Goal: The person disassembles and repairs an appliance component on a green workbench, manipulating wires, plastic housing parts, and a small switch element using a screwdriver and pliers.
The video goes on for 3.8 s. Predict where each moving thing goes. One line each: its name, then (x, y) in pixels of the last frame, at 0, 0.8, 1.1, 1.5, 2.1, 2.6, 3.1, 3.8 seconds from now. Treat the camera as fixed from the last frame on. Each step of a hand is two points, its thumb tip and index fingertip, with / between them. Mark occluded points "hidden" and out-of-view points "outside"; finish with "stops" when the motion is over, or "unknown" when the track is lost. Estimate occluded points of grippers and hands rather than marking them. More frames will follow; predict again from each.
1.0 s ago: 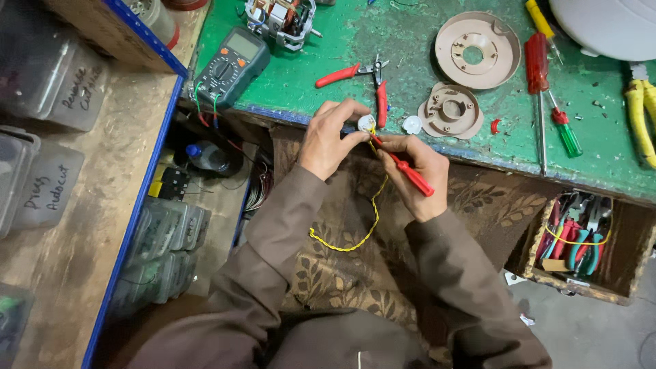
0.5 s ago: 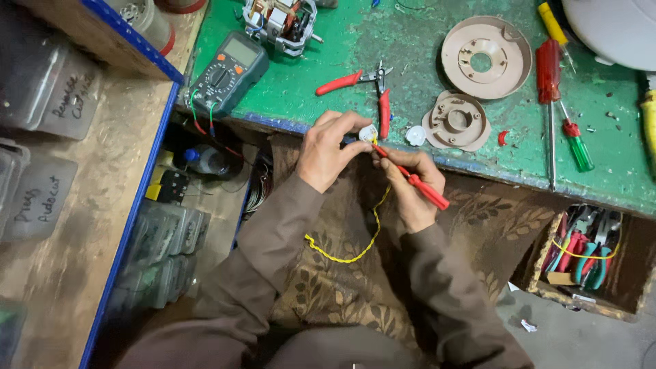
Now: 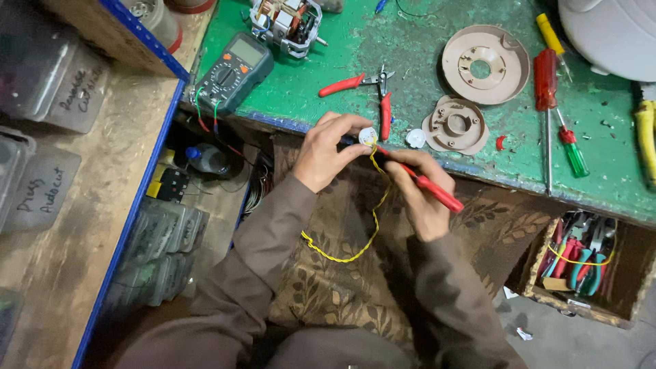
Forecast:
white round switch with yellow wires: (368, 136) (337, 208) (339, 207) (331, 196) (337, 198) (340, 204) (355, 201) (370, 204)
small red insulated screwdriver: (421, 181) (422, 278) (413, 260) (404, 272) (439, 203) (435, 98) (440, 109) (440, 109)
left hand: (373, 149)/(372, 122) (333, 225)/(347, 190) (331, 220)/(348, 188) (316, 202)/(345, 176) (325, 205)/(349, 180) (334, 213)/(352, 189) (348, 206)/(364, 188) (362, 209)/(380, 193)
right hand: (389, 165)/(394, 155) (419, 278)/(420, 255) (416, 262)/(409, 254) (404, 276)/(405, 263) (442, 219)/(446, 199) (427, 118)/(426, 105) (547, 276)/(553, 259) (585, 262)/(649, 252)

